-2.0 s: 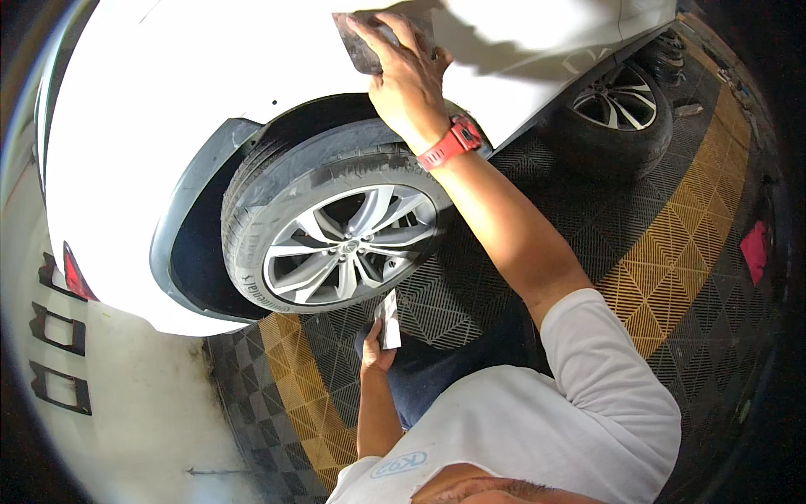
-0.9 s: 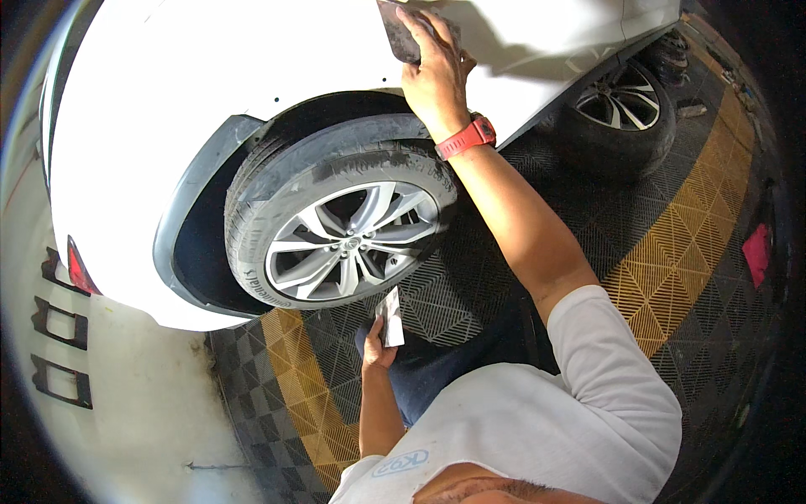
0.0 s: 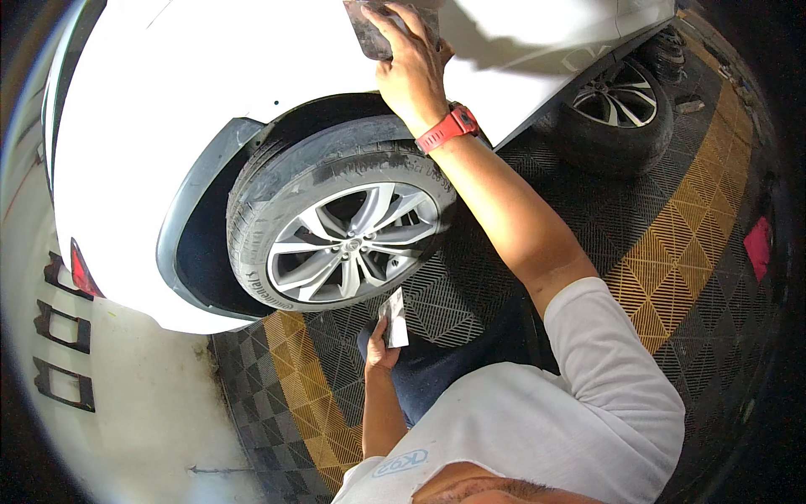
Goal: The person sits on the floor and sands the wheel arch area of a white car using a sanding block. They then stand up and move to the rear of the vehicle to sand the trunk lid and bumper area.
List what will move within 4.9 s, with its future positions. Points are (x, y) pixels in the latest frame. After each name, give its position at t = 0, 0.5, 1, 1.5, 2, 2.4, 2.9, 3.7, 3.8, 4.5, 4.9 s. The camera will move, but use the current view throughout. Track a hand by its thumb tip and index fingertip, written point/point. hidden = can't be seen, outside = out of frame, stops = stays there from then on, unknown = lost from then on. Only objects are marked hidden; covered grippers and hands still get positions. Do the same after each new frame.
metal putty spreader: (392, 24) (387, 38) (375, 75) (423, 29) (406, 85) (446, 24) (392, 92) (461, 272) (438, 285) (443, 221) (448, 80)
metal putty spreader: (394, 319) (395, 318) (397, 317) (395, 318) (396, 318) (395, 319) (398, 315) (404, 276) (404, 265) (334, 194) (109, 104)
left hand: (383, 318)/(392, 311) (384, 318)/(392, 311) (385, 316)/(395, 311) (384, 316)/(392, 311) (384, 316)/(394, 312) (385, 316)/(394, 311) (388, 312)/(397, 307) (386, 286)/(385, 278) (393, 274)/(394, 263) (307, 205)/(297, 196) (96, 117)/(107, 100)
right hand: (382, 60)/(371, 12) (376, 67)/(360, 21) (375, 109)/(347, 65) (411, 62)/(411, 16) (401, 115)/(388, 70) (433, 43)/(439, 4) (387, 125)/(377, 77) (473, 292)/(444, 297) (455, 304)/(422, 303) (448, 238)/(423, 226) (439, 103)/(439, 57)

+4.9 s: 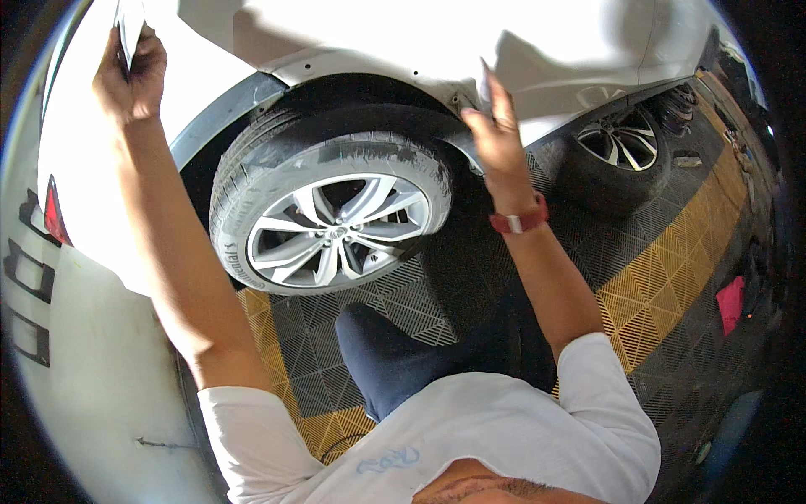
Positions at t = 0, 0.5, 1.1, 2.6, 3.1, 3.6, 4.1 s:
metal putty spreader: (484, 91) (405, 42) (409, 15) (405, 10) (417, 70) (434, 19) (416, 81)
metal putty spreader: (130, 28) outside outside outside outside stops
left hand: (112, 38)/(130, 23) outside outside outside outside stops
right hand: (470, 110)/(481, 67) (394, 68)/(368, 23) (400, 50)/outside (391, 44)/outside (403, 100)/(391, 53) (421, 50)/outside (408, 111)/(396, 61)

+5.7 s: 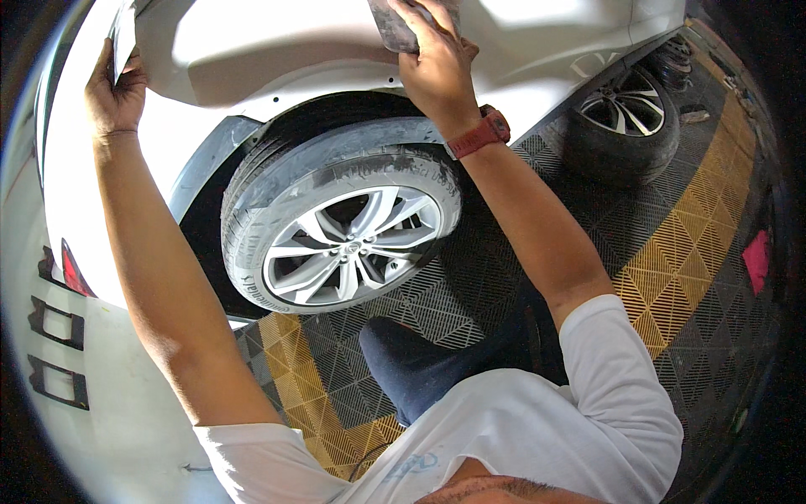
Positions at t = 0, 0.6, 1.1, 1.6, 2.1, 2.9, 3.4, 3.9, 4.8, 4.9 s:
metal putty spreader: (413, 19) (414, 46) (389, 77) (447, 29) (420, 90) (414, 99) (489, 23) (506, 150) (471, 262) (481, 255)
metal putty spreader: (122, 42) (123, 40) (123, 42) (122, 41) (118, 45) (118, 47) (127, 36) (265, 191) (425, 271) (412, 269)
left hand: (107, 50)/(123, 36) (107, 50)/(124, 36) (105, 52)/(122, 39) (107, 52)/(122, 38) (103, 54)/(117, 38) (105, 53)/(118, 38) (111, 48)/(121, 36) (248, 195)/(239, 172) (403, 272)/(407, 259) (386, 272)/(388, 258)
right hand: (413, 52)/outside (415, 79)/(399, 29) (382, 106)/(363, 59) (447, 53)/(445, 10) (416, 119)/(404, 69) (416, 124)/(401, 79) (488, 41)/(483, 13) (503, 166)/(506, 132) (486, 283)/(451, 273) (494, 268)/(459, 253)

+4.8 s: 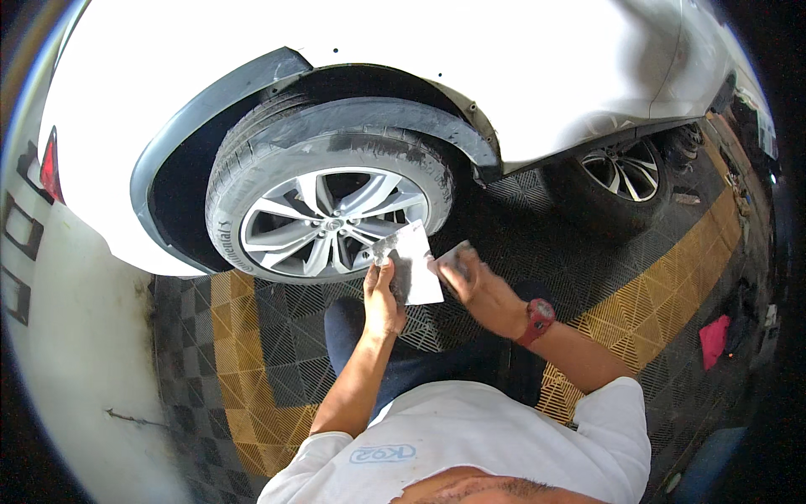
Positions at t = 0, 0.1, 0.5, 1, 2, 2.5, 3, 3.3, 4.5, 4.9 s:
metal putty spreader: (455, 267) (466, 262) (432, 217) (475, 155) (346, 23) (315, 30) (294, 24) (339, 50) (373, 10) (480, 9)
metal putty spreader: (407, 265) (397, 259) (355, 216) (358, 272) (384, 291) (385, 291) (382, 292) (382, 293) (376, 282) (318, 172)
left hand: (386, 261)/(392, 250) (371, 256)/(375, 243) (336, 224)/(330, 206) (340, 272)/(345, 263) (367, 286)/(375, 281) (369, 287)/(377, 281) (368, 287)/(374, 283) (367, 287)/(374, 283) (357, 278)/(360, 268) (317, 185)/(311, 171)
right hand: (463, 291)/(434, 272) (475, 278)/(446, 255) (435, 244)/(399, 229) (473, 161)/(486, 117) (357, 42)/(302, 1) (327, 46)/(274, 9) (309, 32)/(259, 0) (353, 75)/(303, 44) (379, 30)/outside outside

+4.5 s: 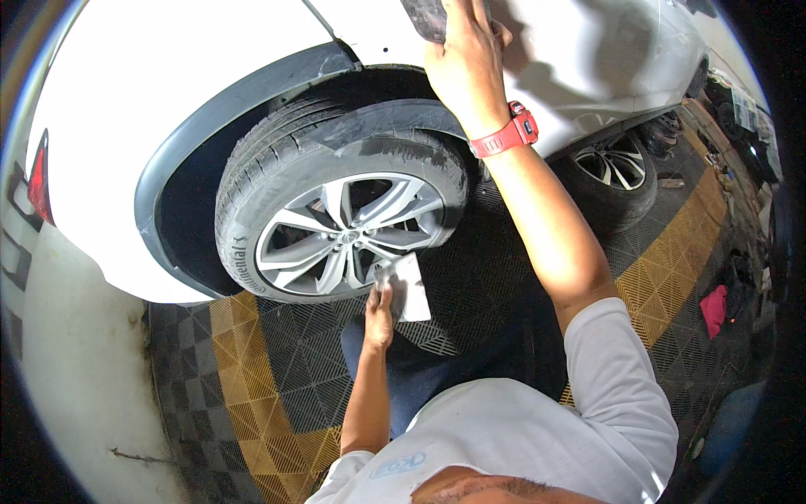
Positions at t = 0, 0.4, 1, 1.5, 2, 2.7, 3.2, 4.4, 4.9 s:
metal putty spreader: (441, 13) (532, 22) (415, 7) (412, 3) (379, 7) (450, 10) (430, 26) (404, 52) (476, 15)
metal putty spreader: (403, 289) (368, 170) (348, 148) (348, 148) (350, 147) stops
left hand: (385, 286)/(384, 276) (369, 183)/(359, 170) (342, 150)/(337, 133) stops
right hand: (442, 32)/outside (578, 2)/outside (378, 26)/outside (377, 17)/outside (340, 22)/outside (415, 17)/outside (389, 48)/(412, 10) (363, 79)/(378, 41) (455, 1)/outside

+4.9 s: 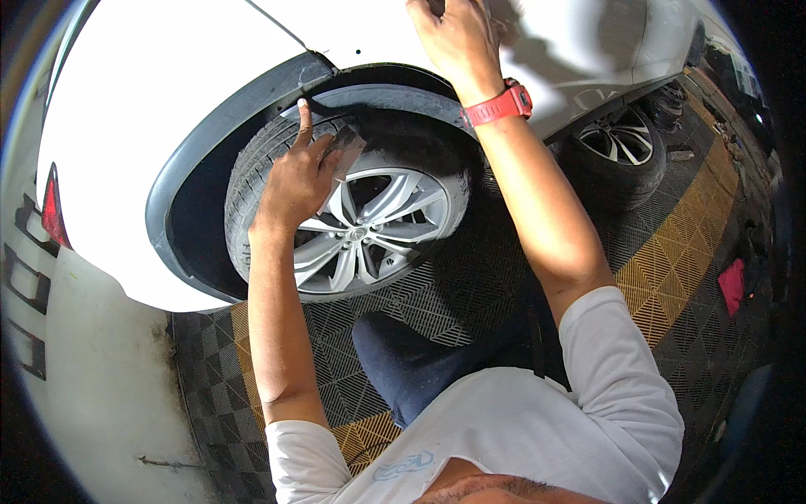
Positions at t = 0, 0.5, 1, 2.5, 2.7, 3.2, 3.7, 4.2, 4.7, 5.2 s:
metal putty spreader: (441, 5) (410, 64) (507, 190) (479, 16) (471, 14) (454, 68) (445, 39) (383, 52) (312, 75) (472, 260)
metal putty spreader: (345, 149) (347, 149) (373, 198) (385, 302) (383, 305) (382, 305) (386, 301) (391, 298) (393, 298) (436, 271)
left hand: (334, 153)/(330, 139) (336, 153)/(330, 138) (368, 207)/(359, 186) (369, 302)/(378, 295) (368, 305)/(376, 297) (367, 306)/(375, 298) (372, 304)/(380, 295) (373, 300)/(382, 290) (375, 300)/(383, 288) (417, 268)/(421, 260)
right hand: outside (371, 80)/(393, 44) (500, 199)/(505, 165) (462, 17)/outside (447, 8)/outside (417, 91)/(431, 54) (438, 39)/(433, 16) (230, 12)/outside (308, 48)/(288, 20) (480, 283)/(448, 283)

